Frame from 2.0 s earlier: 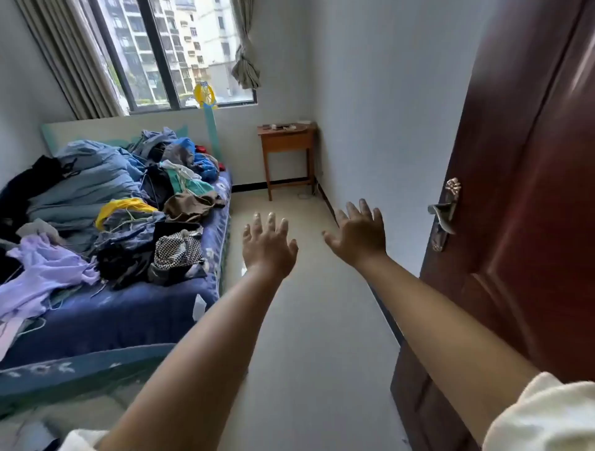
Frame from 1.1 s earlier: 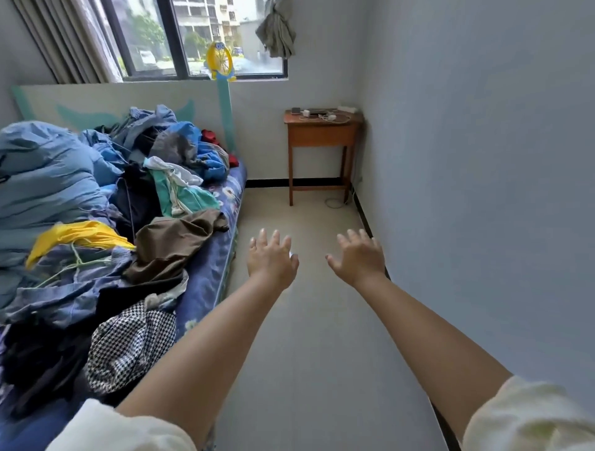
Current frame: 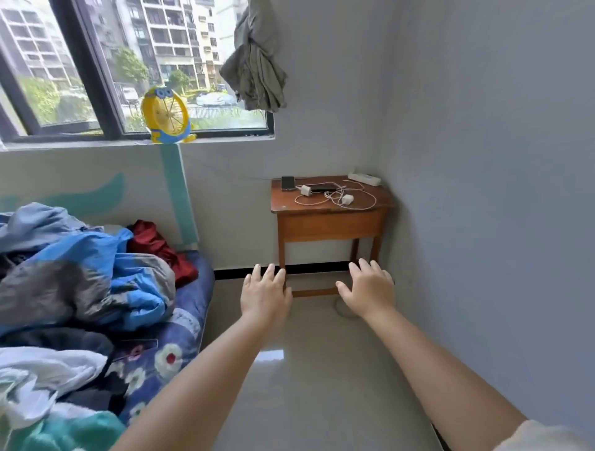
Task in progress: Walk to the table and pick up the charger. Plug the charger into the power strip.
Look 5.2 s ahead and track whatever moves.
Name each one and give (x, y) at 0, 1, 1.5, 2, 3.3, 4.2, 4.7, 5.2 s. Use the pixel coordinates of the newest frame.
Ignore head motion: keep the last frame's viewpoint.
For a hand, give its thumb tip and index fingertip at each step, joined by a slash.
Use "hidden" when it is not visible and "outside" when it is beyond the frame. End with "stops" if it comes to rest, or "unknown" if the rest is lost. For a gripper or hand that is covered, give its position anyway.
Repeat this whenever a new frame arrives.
small white charger: (305, 191) (305, 191) (305, 191) (305, 191) (351, 166) (359, 170) stops
left hand: (289, 284)/(281, 264) (290, 193)/(287, 189) (307, 186)/(306, 184) (299, 188)/(298, 184) (321, 178)/(318, 175) (330, 183)/(327, 181) stops
right hand: (339, 282)/(352, 272) (323, 195)/(329, 190) (324, 191)/(328, 188) (315, 188)/(311, 186) (353, 173)/(354, 167) (359, 170)/(360, 168) stops

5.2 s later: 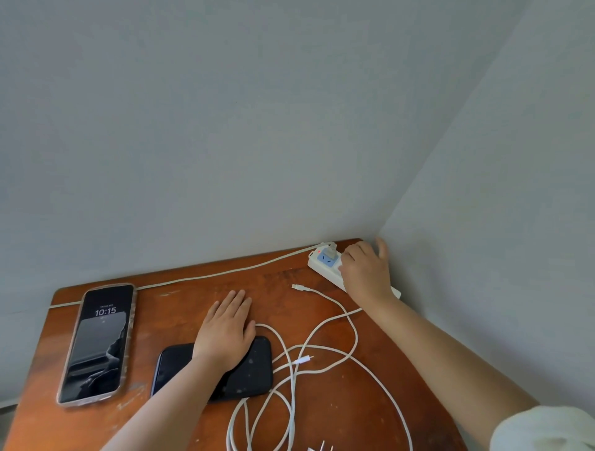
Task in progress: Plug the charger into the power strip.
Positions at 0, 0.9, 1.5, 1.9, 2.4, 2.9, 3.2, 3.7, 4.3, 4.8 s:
right hand: (344, 275)/(347, 259) (335, 259)/(337, 245) (338, 266)/(338, 250) (339, 272)/(337, 242) (344, 286)/(342, 251) (339, 276)/(341, 246) (339, 279)/(341, 248) (339, 276)/(340, 250) (343, 270)/(340, 256) (343, 263)/(336, 248)

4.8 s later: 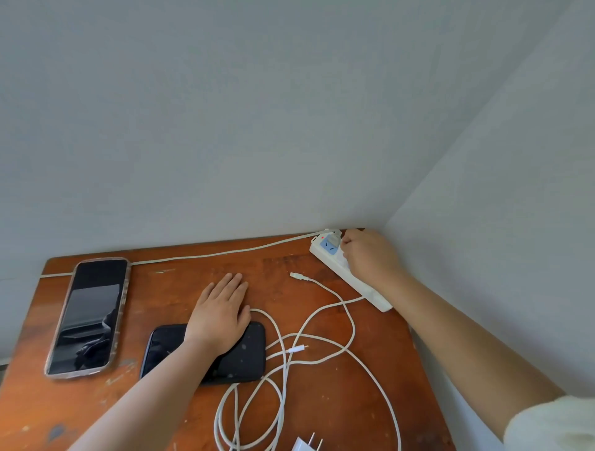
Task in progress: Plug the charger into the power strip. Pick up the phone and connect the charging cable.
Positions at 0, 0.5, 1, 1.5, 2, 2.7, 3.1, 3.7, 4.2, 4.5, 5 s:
black phone: (205, 353) (205, 353) (205, 353) (205, 353) (210, 340) (209, 333) (210, 332) (212, 329) (207, 332) (221, 316) (221, 316)
thick white charging cable: (291, 351) (291, 351) (291, 351) (291, 351) (291, 351) (291, 351) (291, 351) (291, 351) (273, 345) (263, 359) (151, 389)
thin white charging cable: (304, 278) (304, 278) (304, 278) (304, 278) (304, 278) (333, 302) stops
left hand: (251, 296)/(246, 270) (250, 297)/(246, 271) (248, 297)/(245, 273) (194, 391)/(188, 343) (201, 364)/(197, 319) (202, 352)/(197, 313) (199, 367)/(190, 326) (190, 350)/(190, 310) (183, 376)/(193, 354) (187, 351)/(202, 319) (61, 355)/(128, 331)
right hand: (346, 253)/(341, 238) (346, 259)/(342, 239) (343, 263)/(340, 240) (336, 385)/(329, 369) (334, 348)/(331, 328) (369, 359)/(358, 346) (371, 286)/(374, 286) (324, 335)/(346, 299) (267, 363)/(267, 335) (254, 372)/(248, 348) (143, 400)/(157, 366)

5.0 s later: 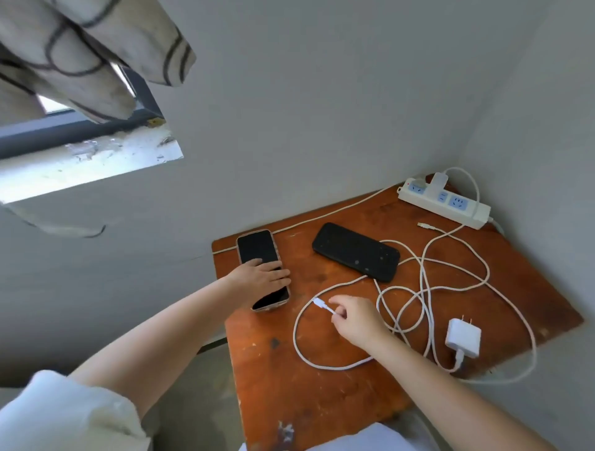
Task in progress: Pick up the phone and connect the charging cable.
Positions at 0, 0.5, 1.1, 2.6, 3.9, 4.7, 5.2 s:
phone in clear case: (263, 269) (263, 277) (279, 307) (290, 317) (291, 324) (271, 304) (262, 294)
thick white charging cable: (327, 308) (316, 315) (333, 324) (343, 338) (347, 340) (279, 340) (279, 340)
left hand: (256, 297)/(293, 276) (263, 307)/(300, 278) (303, 336)/(311, 279) (318, 350)/(327, 293) (314, 371)/(318, 311) (280, 335)/(308, 297) unknown
right hand: (329, 311)/(327, 291) (316, 306)/(313, 301) (339, 333)/(337, 329) (351, 342)/(352, 342) (355, 342)/(352, 342) (350, 350)/(345, 345) (336, 319)/(341, 293)

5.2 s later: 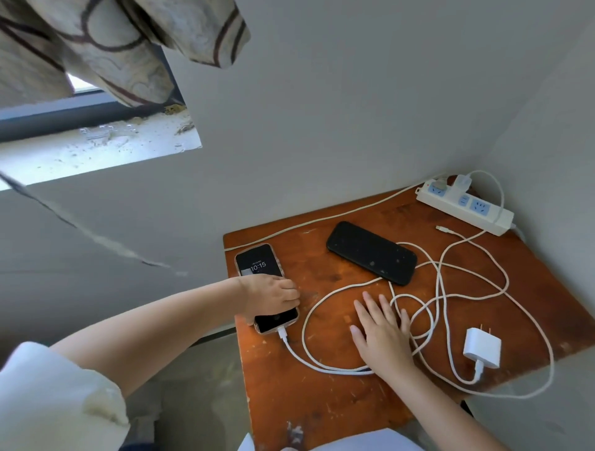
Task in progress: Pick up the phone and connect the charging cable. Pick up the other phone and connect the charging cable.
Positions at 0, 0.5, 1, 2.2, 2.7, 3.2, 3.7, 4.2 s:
phone in clear case: (274, 291) (266, 280) stops
right hand: (348, 320)/(354, 294) (351, 320)/(353, 294) (371, 314)/(368, 293) (373, 319)/(372, 302) (374, 320)/(372, 304) (372, 315)/(369, 298) (498, 274)/(490, 270) (489, 371)/(472, 363)

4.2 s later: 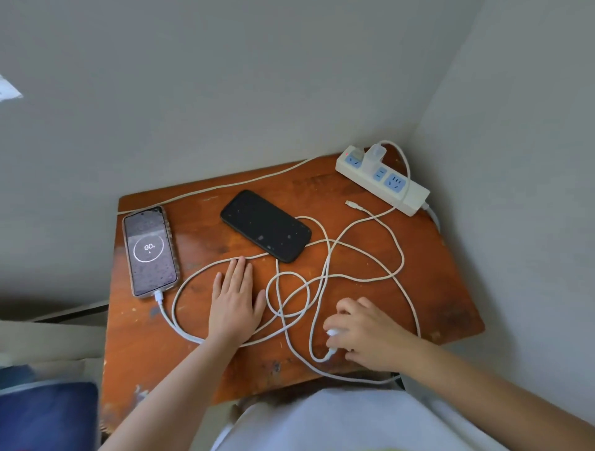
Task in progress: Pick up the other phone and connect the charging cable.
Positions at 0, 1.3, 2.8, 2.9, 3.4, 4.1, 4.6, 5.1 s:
large white charger: (338, 333) (418, 215) (397, 172) stops
thin white charging cable: (358, 206) (358, 206) (358, 206) (358, 206) (358, 206) (358, 206) (336, 183) (321, 196)
left hand: (265, 284)/(247, 255) (329, 239)/(325, 210) (340, 237)/(330, 208) (340, 237)/(330, 208) (339, 238)/(329, 209) (338, 237)/(329, 211) (263, 257)/(291, 210) (273, 253)/(292, 204)
right hand: (346, 355)/(331, 346) (423, 197)/(429, 201) (407, 155)/(409, 168) (413, 156)/(415, 169) (413, 158)/(414, 172) (407, 162)/(413, 170) (332, 194)/(333, 170) (329, 197)/(323, 191)

